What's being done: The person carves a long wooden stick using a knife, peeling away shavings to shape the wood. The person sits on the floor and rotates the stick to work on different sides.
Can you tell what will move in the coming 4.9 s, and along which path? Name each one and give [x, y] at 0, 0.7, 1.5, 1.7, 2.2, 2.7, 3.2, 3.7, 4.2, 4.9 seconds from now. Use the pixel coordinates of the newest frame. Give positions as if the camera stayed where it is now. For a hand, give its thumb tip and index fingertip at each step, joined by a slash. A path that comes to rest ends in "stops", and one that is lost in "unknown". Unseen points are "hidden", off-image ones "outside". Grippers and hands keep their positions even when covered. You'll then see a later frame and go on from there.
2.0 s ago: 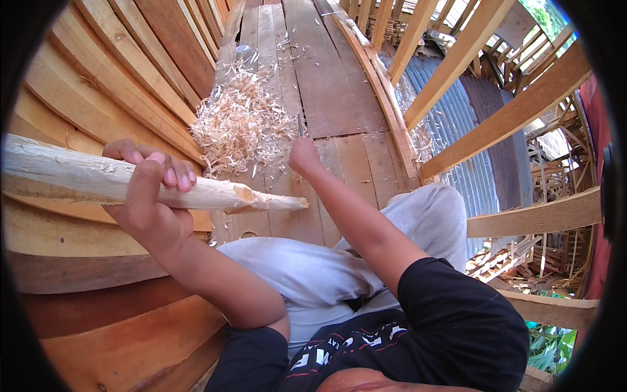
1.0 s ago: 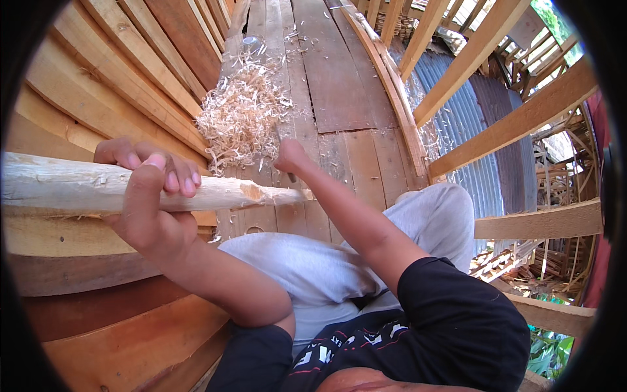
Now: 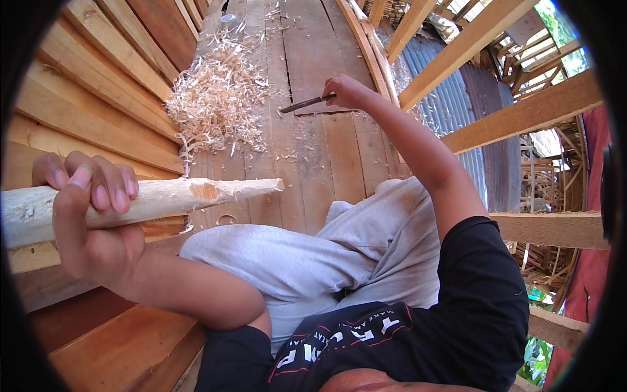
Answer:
long peeled wooden stick: [47, 212] [49, 222] [49, 205] [51, 199] [52, 194] [54, 189] [52, 186] [46, 197] [48, 190] [49, 195]
carving knife: [312, 101] [323, 136] [340, 154] [319, 104] [337, 136] [326, 151] [292, 102] [271, 126] [250, 121] [255, 110]
left hand: [72, 179]/[63, 179] [76, 182]/[63, 182] [79, 171]/[67, 170] [83, 165]/[71, 164] unknown
right hand: [331, 105]/[326, 103] [334, 118]/[328, 118] [349, 142]/[337, 141] [338, 112]/[330, 106] [345, 131]/[337, 127] [331, 138]/[326, 131] [306, 102]/[303, 95] [286, 122]/[281, 116] [263, 113]/[256, 109] [265, 103]/[260, 96]

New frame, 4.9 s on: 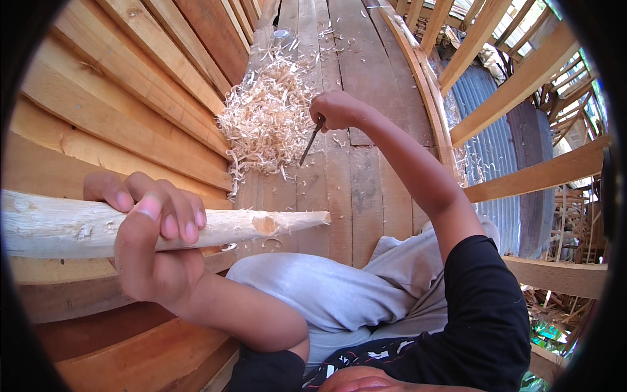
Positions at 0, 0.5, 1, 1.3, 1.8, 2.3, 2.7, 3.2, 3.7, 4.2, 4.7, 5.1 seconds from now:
long peeled wooden stick: [98, 228] [95, 232] [95, 228] [97, 223] [106, 219] [120, 209] [118, 184] [109, 171] [110, 166] [100, 187] [103, 193] [91, 217]
carving knife: [313, 136] [320, 170] [324, 170] [342, 156] [389, 173] [385, 157] [382, 134] [397, 166] [355, 168] [354, 154] [329, 158] [343, 142]
left hand: [140, 200]/[119, 191] [139, 201]/[118, 194] [137, 203]/[117, 192] [141, 196]/[120, 187] [147, 188]/[128, 180] [179, 178]/[151, 172] [193, 159]/[162, 154] [188, 156]/[161, 152] [181, 150]/[157, 146] [160, 175]/[138, 172] [160, 180]/[138, 172] [153, 194]/[129, 190]
right hand: [324, 130]/[320, 123] [332, 161]/[326, 154] [333, 160]/[329, 153] [356, 153]/[349, 146] [397, 165]/[390, 156] [391, 145]/[390, 138] [385, 149]/[385, 143] [387, 174]/[391, 175] [346, 187]/[349, 186] [346, 175]/[348, 169] [329, 179]/[329, 176] [342, 159]/[345, 157]

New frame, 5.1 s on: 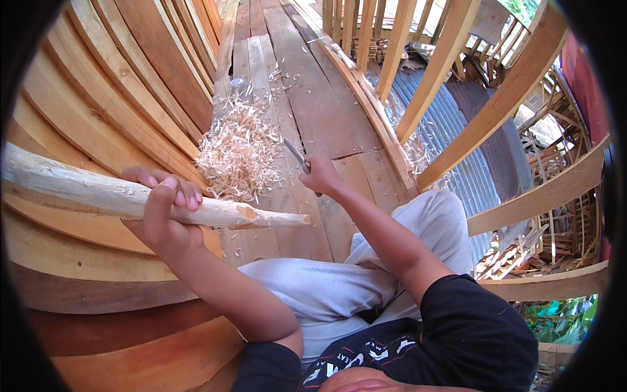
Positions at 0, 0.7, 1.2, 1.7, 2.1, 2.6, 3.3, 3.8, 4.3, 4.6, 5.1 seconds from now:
long peeled wooden stick: [122, 196] [183, 204] [218, 195] [220, 187] [237, 183] [235, 175] [217, 163] [192, 177] [173, 174] [169, 178] [178, 176]
carving knife: [302, 161] [339, 149] [312, 152] [313, 153] [311, 153] [292, 157] [305, 161] [286, 166] [290, 160] [294, 160] [311, 154]
left hand: [169, 178]/[151, 179] [265, 158]/[244, 159] [291, 153]/[275, 151] [269, 167]/[249, 165] [293, 163]/[274, 149] [269, 149]/[252, 149] [237, 145]/[231, 145] [216, 154]/[210, 159] [208, 151]/[200, 156] stops
right hand: [304, 175]/[307, 173] [339, 149]/[339, 155] [324, 148]/[325, 168] [326, 151]/[328, 168] [324, 150]/[327, 164] [316, 152]/[317, 168] [318, 159]/[321, 174] [307, 159]/[313, 178] [308, 155]/[311, 173] [317, 155]/[318, 169] [322, 154]/[326, 170]

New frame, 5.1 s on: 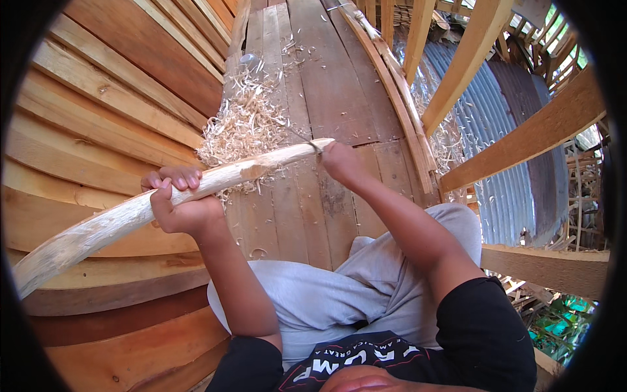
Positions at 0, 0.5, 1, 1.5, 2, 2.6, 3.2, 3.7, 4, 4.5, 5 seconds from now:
carving knife: [313, 146] [318, 144] [278, 158] [330, 147] [286, 154] [287, 150] [308, 144] [322, 144] [310, 145] [306, 146] [322, 143]
left hand: [163, 186]/[159, 184] [163, 182]/[159, 184] [160, 182]/[157, 185] [166, 170]/[162, 177] [163, 176]/[161, 185] [164, 170]/[162, 181] [166, 166]/[162, 175] [167, 169]/[164, 180] [167, 177]/[161, 183] unknown
right hand: [325, 147]/[331, 163] [328, 144]/[334, 161] [298, 155]/[306, 174] [336, 144]/[342, 155] [311, 145]/[316, 163] [303, 147]/[311, 160] [323, 142]/[324, 156] [333, 140]/[335, 155] [321, 142]/[326, 156] [322, 144]/[326, 159] [329, 144]/[335, 155]

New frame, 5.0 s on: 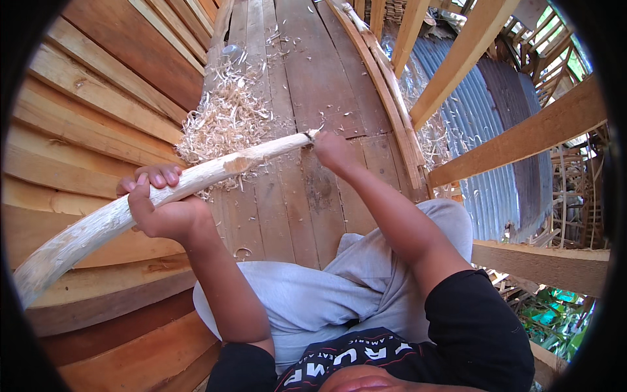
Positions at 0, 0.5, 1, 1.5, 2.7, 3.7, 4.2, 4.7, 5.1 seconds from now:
long peeled wooden stick: [118, 215] [116, 222] [120, 218] [120, 213] [141, 169] [214, 163] [159, 144] [139, 121] [137, 117]
carving knife: [310, 138] [283, 146] [302, 141] [327, 140] [322, 122] [335, 152] stops
thin wood sliver: hidden hidden hidden hidden [259, 337] [259, 346] [287, 108] hidden hidden
left hand: [142, 179]/[137, 185] [140, 187]/[134, 190] [145, 185]/[138, 185] [146, 180]/[140, 180] [170, 131]/[155, 140] [170, 124]/[154, 138] [192, 119]/[177, 123] [194, 118]/[182, 122] [197, 119]/[185, 123]
right hand: [314, 138]/[321, 149] [302, 145]/[307, 153] [315, 137]/[321, 149] [337, 146]/[340, 149] [324, 136]/[331, 149] [278, 330]/[282, 322] [314, 111]/[300, 112] unknown

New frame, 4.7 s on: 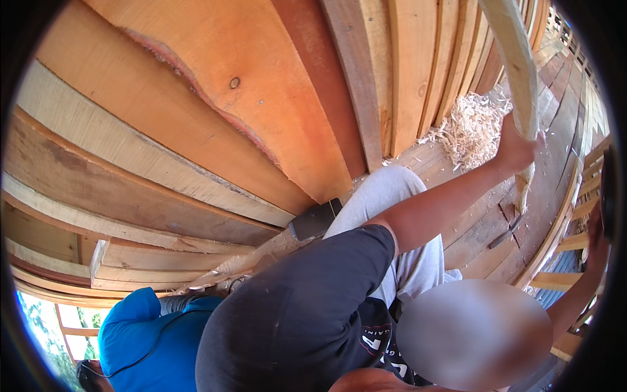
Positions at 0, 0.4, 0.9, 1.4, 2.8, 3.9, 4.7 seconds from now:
long peeled wooden stick: [523, 86] [524, 83] [506, 95] [513, 107] [523, 104] [514, 99] [500, 79]
carving knife: [507, 232] [507, 232] [507, 232] [517, 234] [506, 209] [504, 219] [521, 206]
left hand: [542, 135]/[535, 125] [541, 137]/[534, 126] [539, 133]/[529, 116] [541, 133]/[531, 119] [542, 139]/[535, 141] [529, 126]/[523, 128] [519, 112]/[490, 68]

